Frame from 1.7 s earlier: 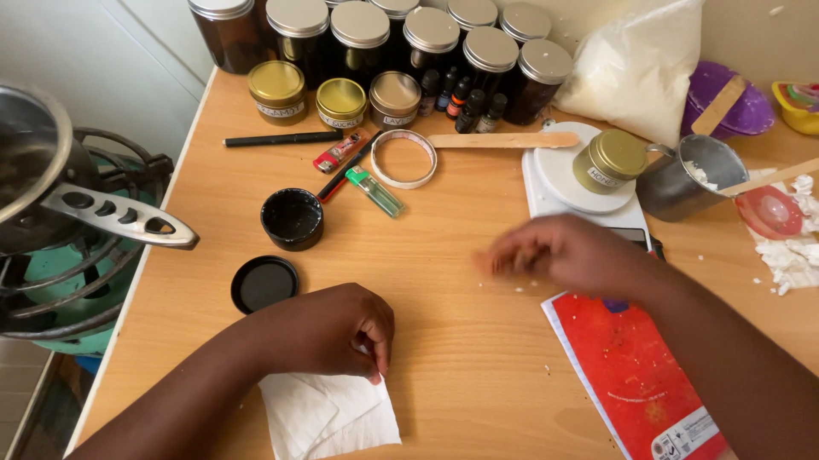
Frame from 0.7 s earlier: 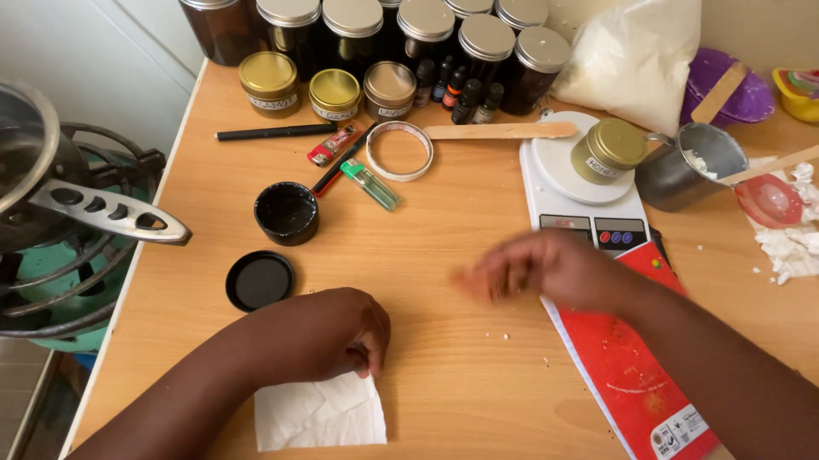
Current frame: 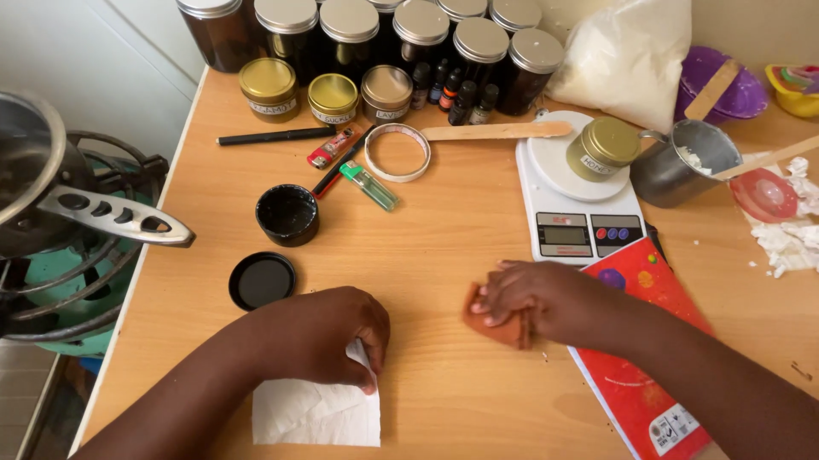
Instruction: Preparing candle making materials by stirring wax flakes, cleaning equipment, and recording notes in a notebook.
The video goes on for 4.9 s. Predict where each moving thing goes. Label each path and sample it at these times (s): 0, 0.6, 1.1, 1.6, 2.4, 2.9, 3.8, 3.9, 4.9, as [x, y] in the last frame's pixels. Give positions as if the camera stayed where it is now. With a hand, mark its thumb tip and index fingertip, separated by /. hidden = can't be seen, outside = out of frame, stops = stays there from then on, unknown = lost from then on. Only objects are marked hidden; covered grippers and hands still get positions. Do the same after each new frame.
orange-brown cloth: [496, 318] [480, 174] [487, 242] [504, 345] [519, 344] [552, 337] [598, 328] [591, 307] [527, 286]
red notebook: [650, 358] [650, 358] [650, 358] [650, 358] [673, 348] [531, 275] [367, 238] [365, 238] [373, 241]
left hand: [373, 391]/[375, 382] [376, 394]/[373, 385] [386, 395]/[368, 384] [387, 394]/[366, 382] [394, 388]/[381, 372] [408, 286]/[437, 258] [351, 251]/[349, 218] stops
right hand: [511, 318]/[489, 323] [510, 187]/[475, 166] [523, 259]/[484, 245] [549, 347]/[489, 328] [700, 353]/[693, 324] [575, 284]/[538, 241] [629, 350]/[578, 323] [619, 331]/[572, 298] [536, 329]/[511, 301]

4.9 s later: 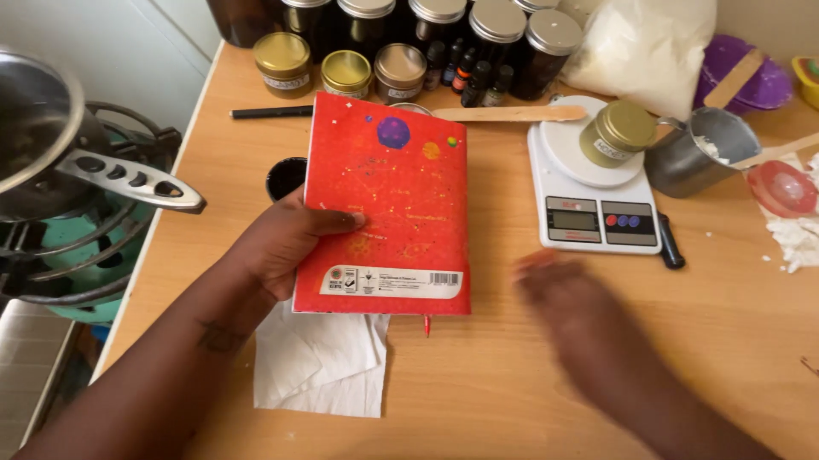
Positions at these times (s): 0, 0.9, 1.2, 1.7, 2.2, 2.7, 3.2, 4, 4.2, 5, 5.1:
orange-brown cloth: [537, 267] [578, 281] [587, 295] [703, 283] [651, 317] [742, 258] [745, 242] stops
red notebook: [385, 207] [393, 215] [391, 211] [396, 226] [391, 218] [404, 229] [464, 267] [673, 375] [641, 342] stops
white paper tissue: [321, 360] [321, 360] [321, 360] [321, 360] [321, 360] [321, 360] [321, 360] [322, 358] [344, 365] [378, 330] [378, 330]
left hand: [365, 224]/[363, 198] [370, 230]/[372, 203] [367, 228]/[368, 200] [377, 240]/[376, 213] [371, 236]/[372, 206] [382, 245]/[386, 220] [435, 282]/[442, 253] [342, 358]/[315, 332] [348, 371]/[342, 335] [394, 326]/[367, 316] [395, 320]/[366, 314]
right hand: [544, 311]/[520, 283] [613, 352]/[561, 297] [613, 361]/[561, 312] [719, 346]/[675, 288] [686, 370]/[634, 322] [774, 287]/[732, 251] [656, 290]/[618, 268] [744, 409]/[754, 371] [712, 322]/[735, 295] [554, 208]/[564, 174] [539, 192]/[540, 170]

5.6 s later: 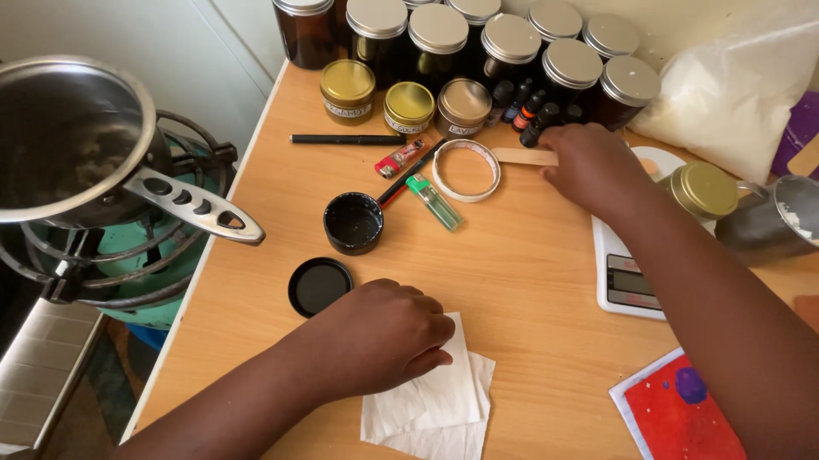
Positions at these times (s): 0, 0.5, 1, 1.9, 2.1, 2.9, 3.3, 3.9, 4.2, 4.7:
wooden stirring stick: [550, 158] [752, 114] [779, 207] [818, 201] stops
gold labelled candle tin: [699, 193] [699, 193] [699, 193] [699, 193] [699, 193] [689, 195] [687, 198] [683, 195] [679, 177] [628, 148]
roll of clear tape: [466, 170] [466, 170] [466, 170] [466, 193] [468, 218] [466, 235] stops
green lighter: [434, 203] [434, 203] [434, 203] [415, 208] [413, 231] [435, 268] stops
black pen with red cap: [409, 174] [409, 174] [409, 174] [412, 194] [413, 200] stops
left hand: [443, 358]/[413, 347] [440, 362]/[410, 351] [442, 355]/[407, 349] [485, 271]/[460, 208] [481, 304]/[461, 230] [470, 380]/[481, 326] [464, 389]/[473, 350] [465, 391]/[476, 352] [464, 392]/[474, 353] [463, 392]/[470, 357]
right hand: [545, 173]/[537, 143] [733, 130]/[739, 91] [796, 295]/[772, 191] [657, 181]/[653, 152] [719, 172]/[721, 149] [679, 222]/[688, 163] [682, 223]/[684, 173] [678, 223]/[678, 173] [674, 208]/[673, 158] [626, 182]/[621, 120]

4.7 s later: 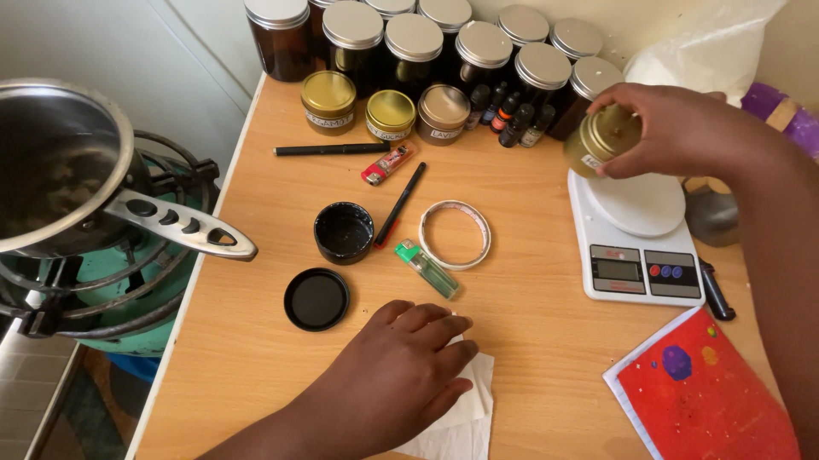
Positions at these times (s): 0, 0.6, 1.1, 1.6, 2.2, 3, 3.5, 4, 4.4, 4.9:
white paper tissue: [461, 411] [461, 411] [461, 411] [450, 365] [706, 161] [628, 200] [755, 195] [616, 179] [630, 230] [686, 226]
gold labelled candle tin: [601, 141] [487, 153] [479, 149] [490, 147] stops
left hand: [465, 387]/[469, 352] [466, 393]/[463, 356] [461, 408]/[440, 385] [450, 357]/[404, 374] [555, 346]/[542, 322] [583, 296]/[590, 274] [585, 290]/[592, 274] [617, 301]/[558, 194] [612, 297]/[551, 190] [613, 239]/[580, 232]
right hand: [603, 174]/[593, 115] [495, 184]/[479, 132] [483, 174]/[476, 117] [459, 436]/[413, 421] [736, 174]/[717, 148] [656, 217]/[623, 195] [806, 159]/[751, 167] [593, 220]/[571, 200] [644, 266]/[600, 235] [697, 245]/[680, 227]

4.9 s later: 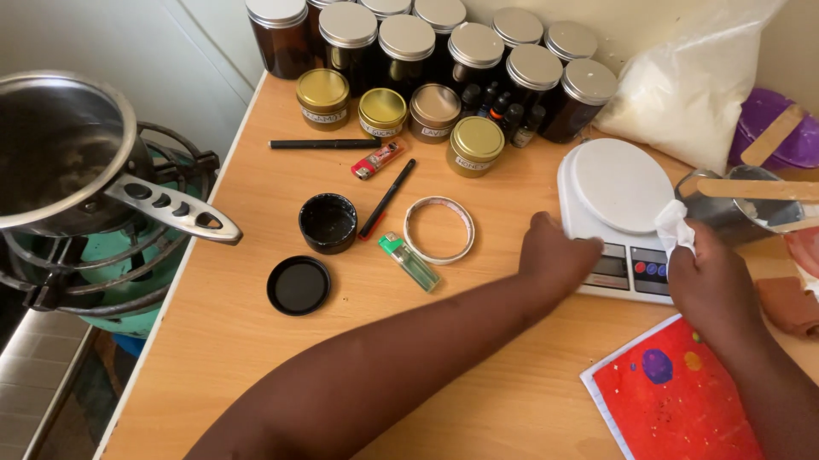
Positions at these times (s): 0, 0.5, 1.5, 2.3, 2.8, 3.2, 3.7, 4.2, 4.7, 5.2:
white paper tissue: [674, 230] [640, 243] [582, 229] [623, 244] [578, 190] [540, 163] [566, 246] [636, 174] [538, 258] [623, 226]
white digital kitchen scale: [621, 222] [583, 212] [558, 166] [544, 155] [556, 209] [558, 219] [540, 210] [459, 133] [462, 128] [444, 118]
left hand: [595, 240]/[566, 233] [565, 208]/[546, 196] [533, 220]/[551, 157] [521, 205]/[531, 137] [557, 247]/[569, 176] [563, 248]/[571, 179] [520, 225]/[517, 191] [417, 123]/[434, 103] [396, 96]/[417, 78] [374, 85]/[394, 61]
right hand: [685, 250]/[670, 232] [646, 242]/[627, 242] [591, 277]/[563, 208] [622, 279]/[608, 220] [599, 211]/[571, 160] [566, 213]/[528, 142] [620, 299]/[546, 245] [656, 199]/[622, 165] [576, 274]/[532, 260] [634, 222]/[623, 216]

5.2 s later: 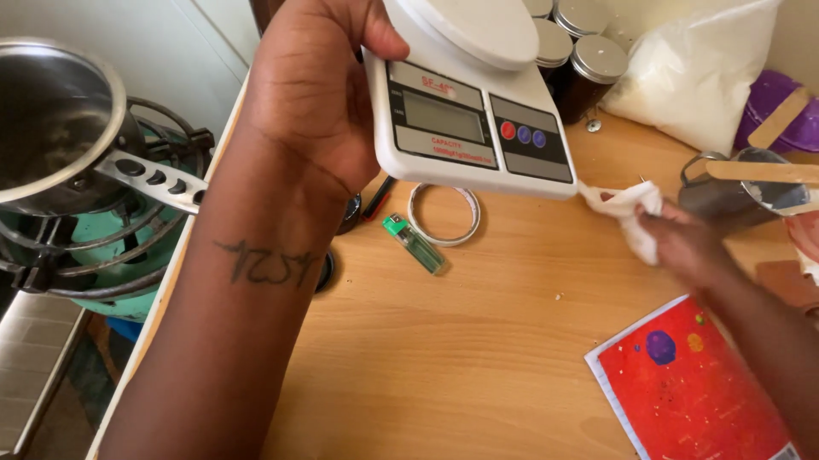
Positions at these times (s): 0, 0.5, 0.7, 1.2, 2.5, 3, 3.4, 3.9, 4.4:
white paper tissue: [631, 211] [622, 209] [624, 144] [543, 264] [586, 266] [513, 237] [512, 283] [555, 328] [488, 321]
white digital kitchen scale: [470, 87] [454, 61] [456, 58] [564, 151] [585, 199] stops
roll of clear tape: [444, 212] [444, 212] [444, 212] [444, 212] [444, 212] [454, 182] stops
green lighter: [415, 244] [415, 244] [415, 244] [415, 244] [415, 244] [415, 244] [429, 253] [420, 253] [408, 253]
left hand: [394, 48]/[414, 24] [368, 25]/[370, 12] [371, 26]/[382, 4] [516, 135]/[519, 133] [493, 193]/[512, 184] [429, 211]/[444, 201] [400, 243]/[413, 238] [461, 231]/[469, 209] [356, 160]/[412, 168]
right hand: [644, 206]/[632, 200] [633, 199]/[617, 189] [618, 147]/[612, 148] [546, 262]/[514, 242] [606, 259]/[567, 240] [526, 241]/[506, 216] [535, 305]/[488, 298] [576, 316]/[554, 282] [482, 355]/[458, 310]

